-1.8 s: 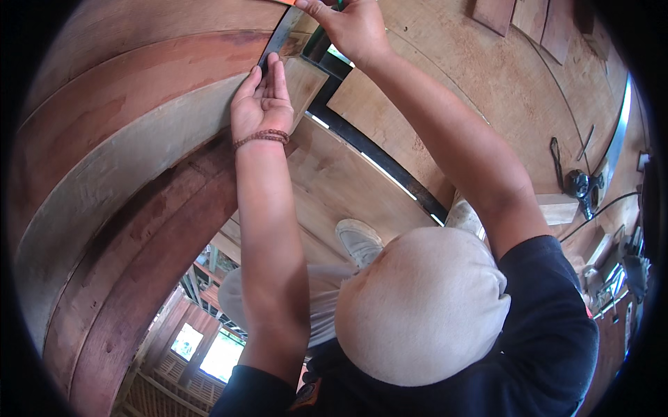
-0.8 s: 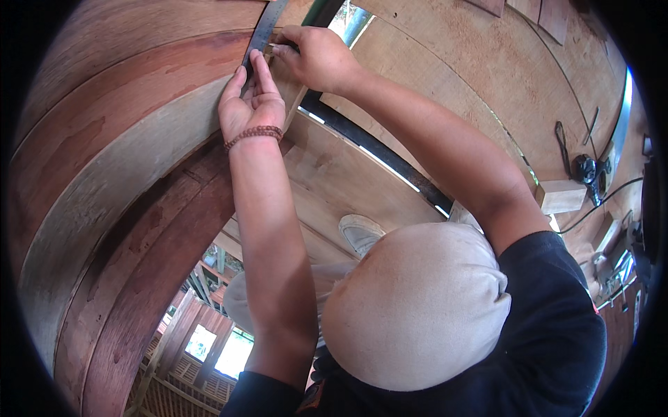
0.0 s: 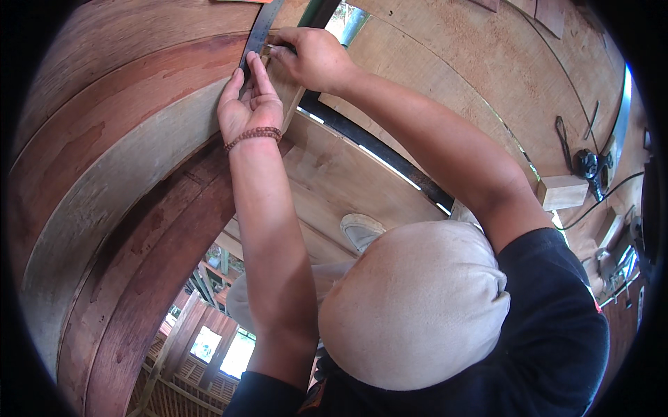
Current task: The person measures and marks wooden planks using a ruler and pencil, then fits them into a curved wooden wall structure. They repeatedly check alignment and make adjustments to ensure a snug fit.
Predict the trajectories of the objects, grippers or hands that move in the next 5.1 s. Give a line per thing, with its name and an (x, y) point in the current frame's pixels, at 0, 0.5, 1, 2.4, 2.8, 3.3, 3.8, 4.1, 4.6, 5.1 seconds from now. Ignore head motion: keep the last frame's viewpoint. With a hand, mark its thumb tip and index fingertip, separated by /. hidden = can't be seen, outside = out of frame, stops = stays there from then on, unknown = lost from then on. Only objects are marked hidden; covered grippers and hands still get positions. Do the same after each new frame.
steel try square with orange handle: (260, 29) (260, 28) (252, 41) (605, 113) stops
left hand: (235, 70)/(244, 61) (235, 70)/(244, 61) (236, 84)/(247, 73) unknown
right hand: (272, 52)/(277, 44) (273, 51)/(278, 45) (268, 28)/outside unknown

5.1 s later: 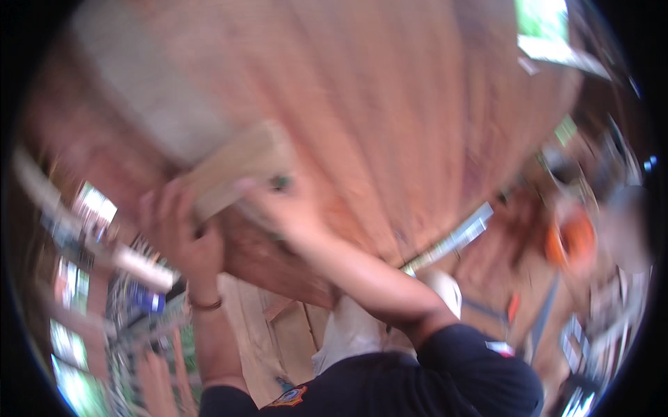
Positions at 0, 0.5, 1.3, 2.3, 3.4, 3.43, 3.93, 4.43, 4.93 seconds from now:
green pencil: (281, 183) hidden hidden hidden (537, 367) (543, 371) (535, 354) (533, 347) (530, 348)
pale wooden block with dark knot: (236, 167) (372, 299) (481, 321) (534, 395) (603, 309) (610, 318) (591, 291) stops
left hand: (207, 210)/(194, 189) (357, 318)/(357, 278) (474, 340)/(478, 308) (464, 338)/(471, 331) (420, 322)/(432, 301) (415, 320)/(423, 304) (392, 322)/(393, 315) stops
right hand: (240, 188)/(246, 167) (369, 303)/(387, 291) (468, 349)/(493, 320) (527, 398)/(541, 398) (563, 360)/(554, 344) (576, 366)/(568, 346) (577, 350)/(558, 319) (580, 347)/(562, 315) (575, 347)/(556, 318)

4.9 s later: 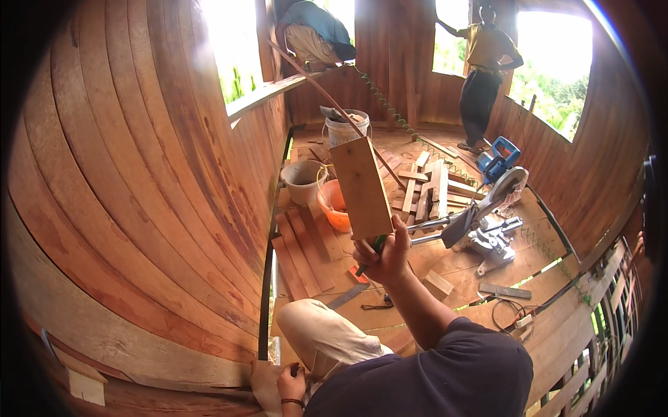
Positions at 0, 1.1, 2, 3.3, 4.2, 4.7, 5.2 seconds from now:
steel try square with orange handle: (353, 292) (353, 292) (353, 292) (344, 302) (294, 275) (254, 350) (307, 240)
green pencil: (374, 250) (344, 295) (355, 310) hidden hidden hidden hidden
pale wooden block with dark knot: (361, 189) (302, 266) (289, 371) (310, 354) (299, 348) (275, 359) (261, 339)
left hand: (301, 368)/(296, 365) (287, 318)/(279, 300) (270, 370)/(283, 359) (308, 351)/(303, 350) (301, 350)/(284, 337) (268, 352)/(264, 346) (271, 345)/(242, 326)
right hand: (396, 214)/(363, 222) (319, 302)/(322, 271) (346, 315)/(344, 313) (358, 287)/(366, 282) (350, 270)/(347, 265) (309, 326)/(290, 317) (352, 273)/(349, 259)

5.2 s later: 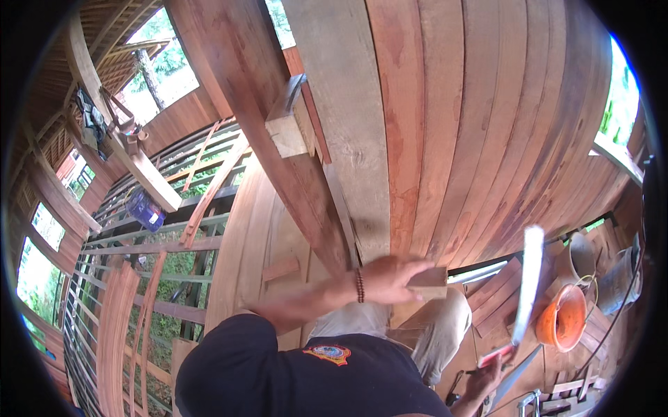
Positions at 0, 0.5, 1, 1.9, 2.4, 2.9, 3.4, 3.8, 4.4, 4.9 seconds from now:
steel try square with orange handle: (526, 297) (478, 355) (473, 359) hidden hidden (463, 369) (493, 353) (417, 318) (415, 313) (415, 307)
green pencil: hidden hidden hidden (519, 210) (501, 129) (446, 402) (446, 388) (446, 368) (441, 365) (443, 364)
pale wooden block with dark knot: (423, 287) (385, 96) (364, 106) (365, 110) (381, 106) (391, 307) (417, 324) (417, 336) stops
left hand: (419, 298)/(431, 265) (392, 104)/(416, 76) (362, 121)/(383, 86) (360, 120)/(376, 93) (364, 120)/(380, 89) (399, 301)/(399, 294) (426, 320)/(429, 311) (421, 336)/(429, 323) (430, 328)/(435, 322) (430, 326)/(434, 322)
right hand: (497, 355)/(511, 347) (461, 374)/(473, 370) (458, 364)/(468, 359) (523, 201)/(509, 179) (475, 112)/(466, 104) (446, 393)/(446, 406) (476, 382)/(479, 385) (432, 351)/(442, 350) (430, 345)/(441, 336) (435, 341)/(440, 332)

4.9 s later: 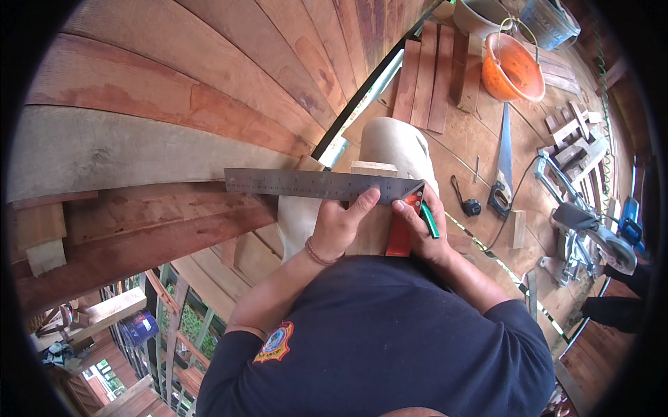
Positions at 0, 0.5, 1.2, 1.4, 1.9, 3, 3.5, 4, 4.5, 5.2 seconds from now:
green pencil: (428, 219) (430, 220) (432, 218) (480, 201) (419, 181) (418, 181) (418, 180) (432, 184) (416, 184) (445, 189)
pale wooden block with dark knot: (372, 212) (373, 216) (376, 215) (379, 215) (379, 221) (382, 224) (382, 224) (373, 222) (377, 221) (377, 210)
left hand: (375, 193)/(376, 179) (376, 194)/(382, 194) (379, 193)/(382, 192) (382, 194)/(383, 193) (385, 198)/(384, 194) (388, 202)/(389, 197) (388, 201)/(386, 200) (381, 202)/(378, 201) (384, 199)/(383, 193) (389, 197)/(383, 175)
right hand: (396, 203)/(394, 186) (398, 204)/(394, 186) (410, 199)/(402, 186) (463, 175)/(451, 159) (394, 187)/(389, 177) (398, 190)/(394, 181) (400, 192)/(394, 184) (412, 195)/(407, 187) (394, 194)/(384, 183) (420, 194)/(421, 182)

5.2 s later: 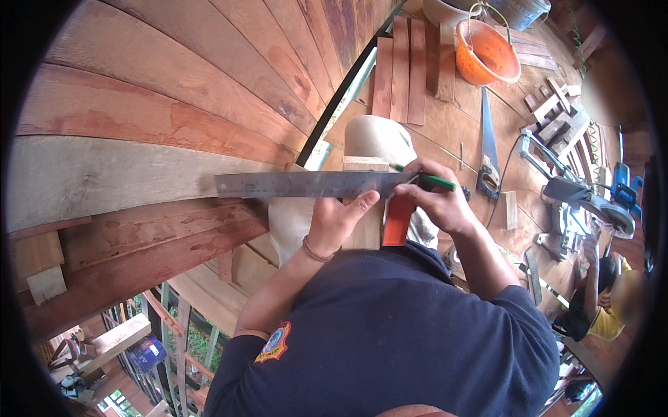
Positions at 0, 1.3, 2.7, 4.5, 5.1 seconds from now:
steel try square with orange handle: (332, 185) (432, 178) (432, 178) hidden hidden
green pencil: (428, 178) (449, 205) (429, 185) (440, 176) (425, 162)
pale wooden block with dark knot: (364, 207) (415, 183) (362, 207) (366, 211) (368, 206)
plain pale wooden block: (508, 210) (508, 210) (399, 202) stops
left hand: (374, 193)/(366, 173) (418, 164)/(416, 153) (370, 191)/(362, 176) (385, 200)/(372, 184) (382, 197)/(371, 179)
right hand: (404, 186)/(404, 175) (434, 200)/(433, 185) (407, 215)/(413, 196) (430, 173)/(412, 162) (404, 172)/(398, 167)

